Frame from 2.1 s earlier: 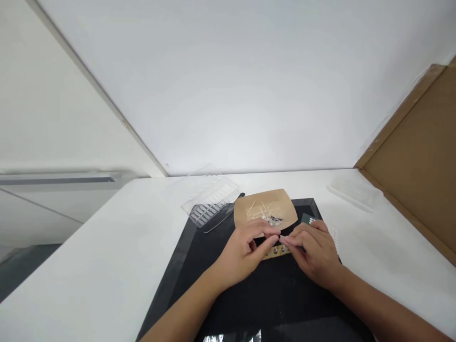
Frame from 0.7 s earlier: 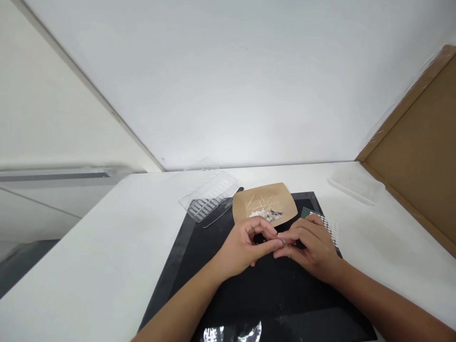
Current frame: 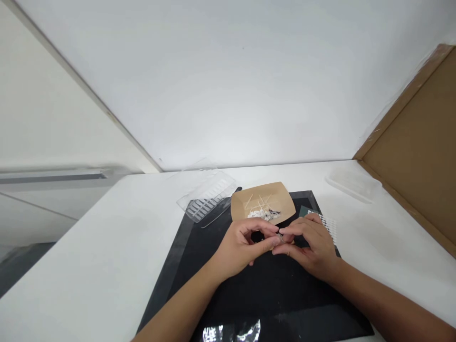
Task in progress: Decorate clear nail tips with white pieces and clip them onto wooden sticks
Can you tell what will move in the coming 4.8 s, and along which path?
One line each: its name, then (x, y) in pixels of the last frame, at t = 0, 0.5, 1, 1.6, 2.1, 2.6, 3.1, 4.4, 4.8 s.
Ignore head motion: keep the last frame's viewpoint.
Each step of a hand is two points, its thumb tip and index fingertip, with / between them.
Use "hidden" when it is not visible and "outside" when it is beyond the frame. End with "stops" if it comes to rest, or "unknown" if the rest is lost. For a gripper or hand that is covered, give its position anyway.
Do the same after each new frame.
left hand: (282, 239)/(279, 235) (279, 234)/(277, 237) (277, 229)/(274, 234) (263, 218)/(268, 218) (272, 229)/(277, 224) (278, 235)/(278, 235) (278, 237)/(255, 229) (258, 225)/(253, 226) (257, 225)/(253, 228)
right hand: (277, 241)/(282, 235) (275, 240)/(282, 237) (280, 234)/(282, 237) (281, 229)/(283, 231) (280, 230)/(283, 232) (275, 241)/(284, 240) (274, 244)/(278, 239) (267, 249)/(274, 236) (268, 247)/(272, 238)

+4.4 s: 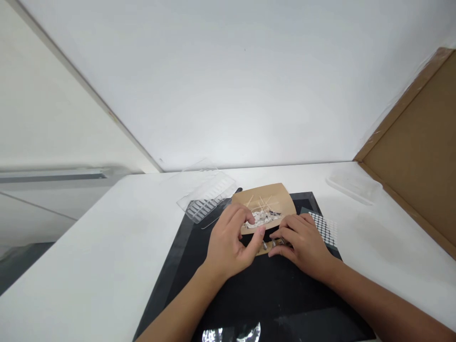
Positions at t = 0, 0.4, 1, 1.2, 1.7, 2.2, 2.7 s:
left hand: (259, 226)/(253, 228) (257, 226)/(253, 230) (255, 227)/(254, 229) (255, 225)/(254, 229) (254, 224)/(254, 230) (245, 218)/(252, 225) (247, 217)/(249, 226)
right hand: (267, 250)/(274, 237) (268, 249)/(272, 239) (271, 256)/(275, 246) (272, 252)/(277, 249) (271, 248)/(273, 245) (279, 252)/(281, 232) (280, 255)/(283, 241)

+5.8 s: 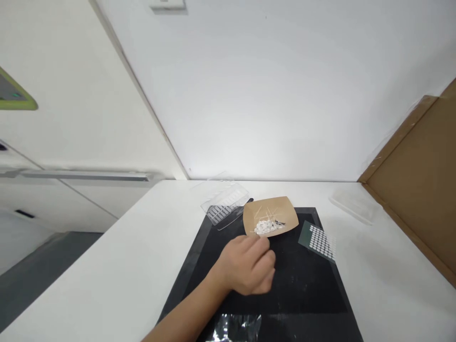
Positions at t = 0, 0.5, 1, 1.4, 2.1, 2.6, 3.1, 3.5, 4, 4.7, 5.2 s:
wooden nail stand with metal pegs: hidden (240, 261) (242, 260) (276, 256) (281, 256) stops
left hand: (269, 261)/(269, 262) (231, 281)/(234, 254) (233, 270)/(235, 258) (267, 260)/(269, 254) (273, 258)/(273, 253) (276, 253)/(277, 255) stops

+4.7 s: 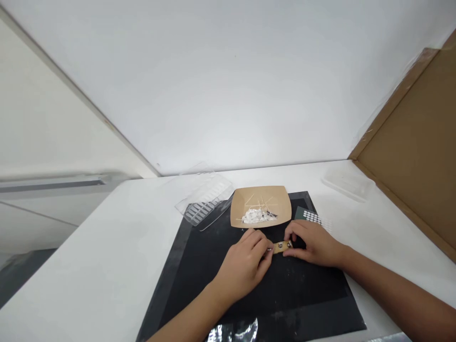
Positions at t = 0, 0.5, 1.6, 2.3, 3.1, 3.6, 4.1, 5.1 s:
right hand: (285, 254)/(288, 242) (286, 253)/(286, 241) (285, 254)/(282, 232) (285, 253)/(282, 228) (285, 254)/(281, 230) (284, 253)/(282, 237) (281, 248)/(277, 246) (283, 249)/(276, 241)

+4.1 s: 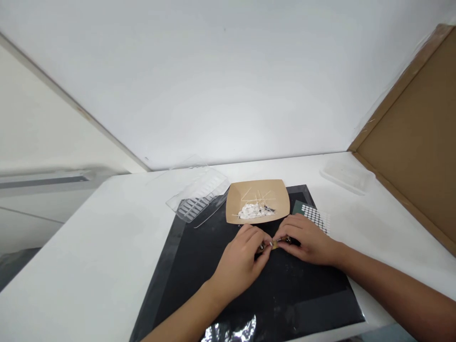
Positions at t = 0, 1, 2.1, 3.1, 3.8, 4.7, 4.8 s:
left hand: (268, 246)/(271, 246) (267, 245)/(271, 247) (267, 250)/(267, 248) (261, 250)/(258, 249) (260, 248)/(259, 248) (254, 247)/(248, 251) (254, 247)/(248, 251)

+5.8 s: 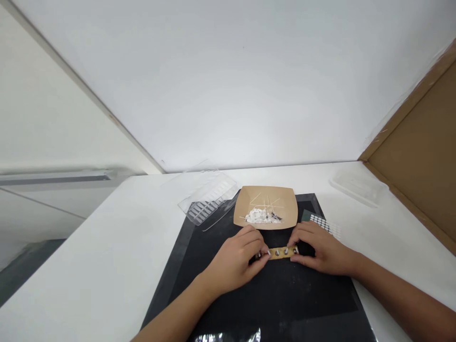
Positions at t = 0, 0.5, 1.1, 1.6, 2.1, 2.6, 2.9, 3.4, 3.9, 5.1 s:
right hand: (293, 259)/(291, 250) (292, 259)/(292, 251) (291, 259)/(291, 250) (291, 260)/(290, 248) (290, 262)/(288, 246) (289, 263)/(289, 246) (289, 265)/(289, 247) (289, 265)/(289, 247) (292, 265)/(291, 245) (326, 214)/(324, 210)

